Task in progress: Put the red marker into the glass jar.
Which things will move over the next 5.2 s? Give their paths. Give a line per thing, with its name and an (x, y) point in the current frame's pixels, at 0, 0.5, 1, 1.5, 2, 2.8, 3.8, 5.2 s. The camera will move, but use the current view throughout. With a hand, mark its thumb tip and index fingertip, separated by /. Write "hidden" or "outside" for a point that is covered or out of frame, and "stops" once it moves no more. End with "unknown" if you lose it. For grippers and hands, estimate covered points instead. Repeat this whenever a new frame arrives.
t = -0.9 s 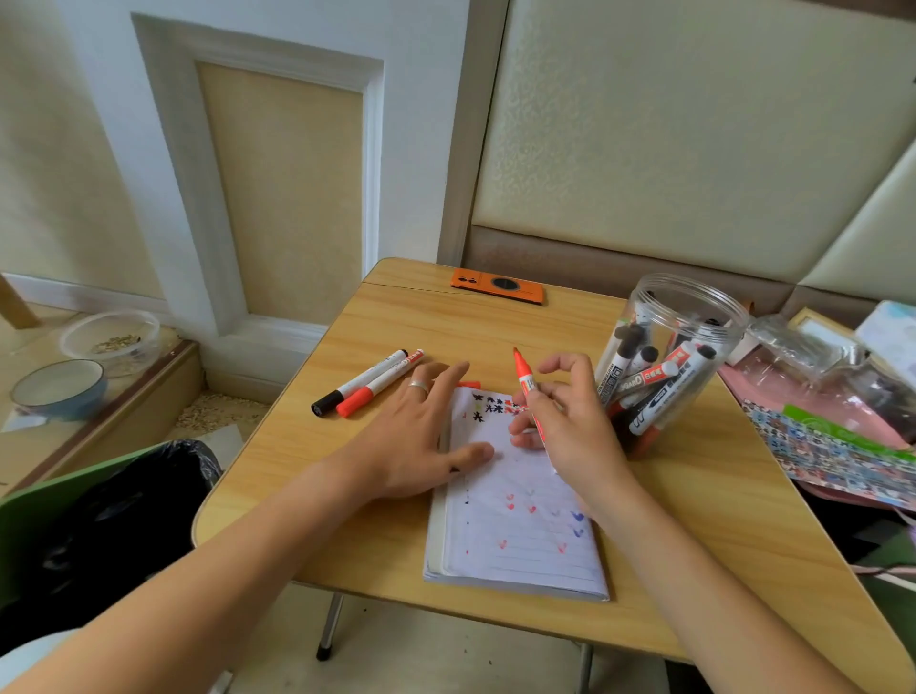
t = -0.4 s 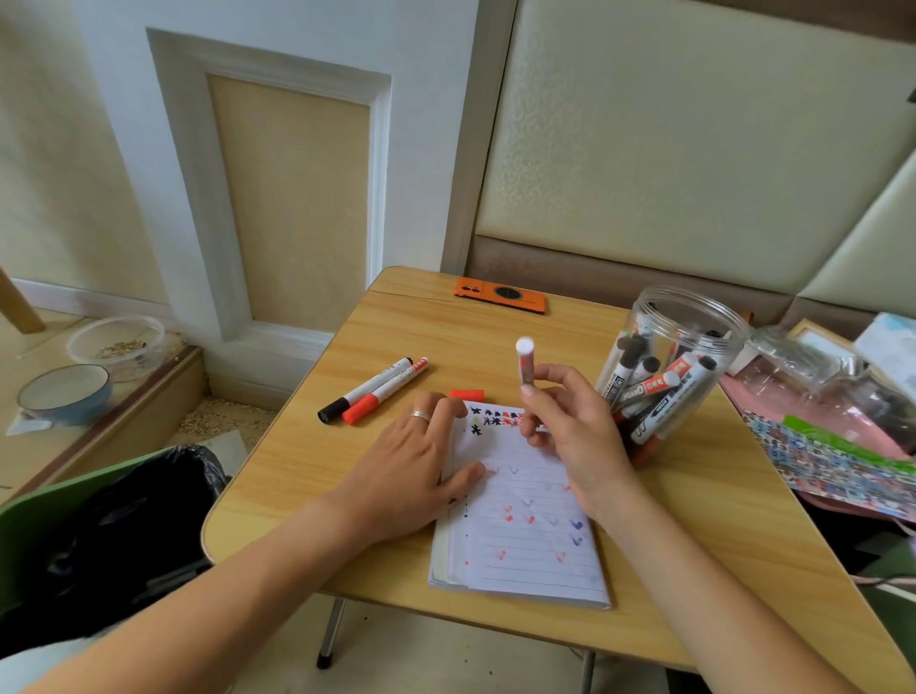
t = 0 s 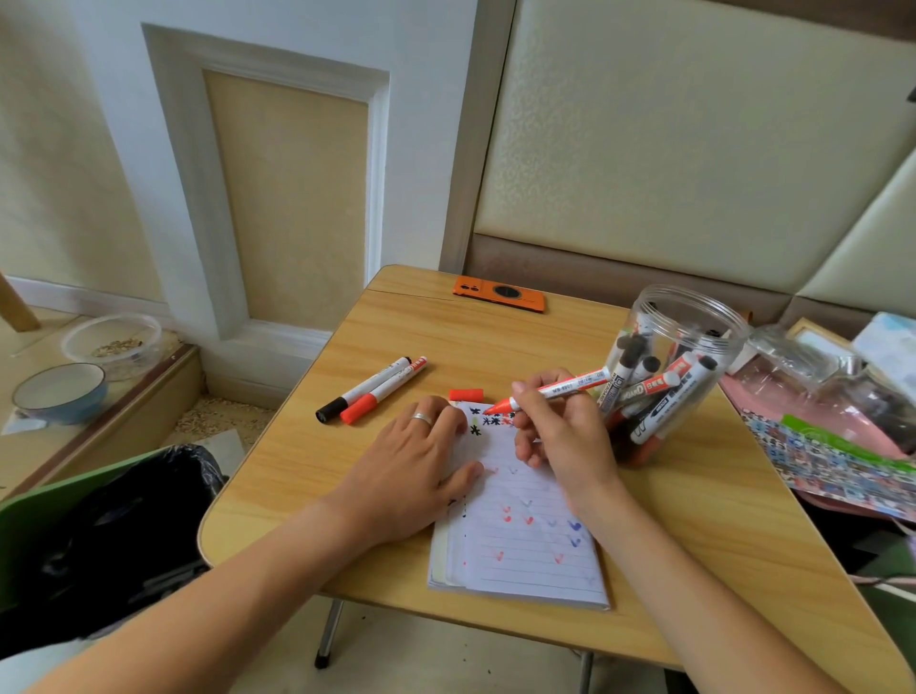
red marker with white barrel: (550, 392) (539, 403) (539, 404) (536, 404) (534, 404) (536, 404) (548, 399) (493, 411)
red marker cap: (465, 395) (465, 395) (465, 395) (465, 395) (465, 395) (465, 395) (465, 387) (447, 412)
left hand: (480, 462)/(465, 435) (477, 458)/(474, 426) (475, 460)/(471, 425) (474, 460)/(470, 428) (476, 459)/(470, 427) (476, 449)/(475, 420) (451, 382)/(461, 371) (495, 420)/(495, 390)
right hand: (517, 388)/(524, 400) (510, 403)/(508, 414) (511, 403)/(508, 415) (508, 403)/(506, 415) (506, 400)/(505, 414) (509, 403)/(507, 416) (517, 390)/(513, 400) (518, 397)/(508, 414)

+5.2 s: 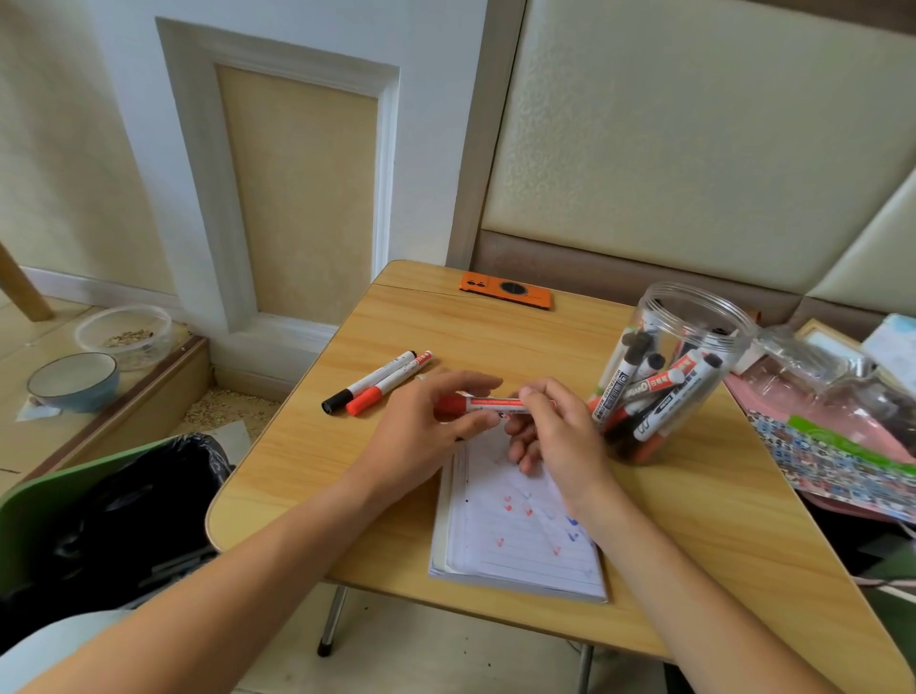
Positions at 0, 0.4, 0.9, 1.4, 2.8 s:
red marker with white barrel: (497, 405) (496, 409) (497, 409) (647, 271) hidden
red marker cap: (451, 405) (448, 411) (449, 410) (586, 306) hidden
left hand: (499, 414)/(499, 384) (489, 414)/(492, 401) (492, 409)/(492, 400) (479, 441)/(493, 422) (496, 451)/(496, 421)
right hand: (522, 392)/(511, 409) (516, 393)/(515, 414) (516, 390)/(514, 410) (666, 241)/(707, 236) (633, 319)/(672, 350)

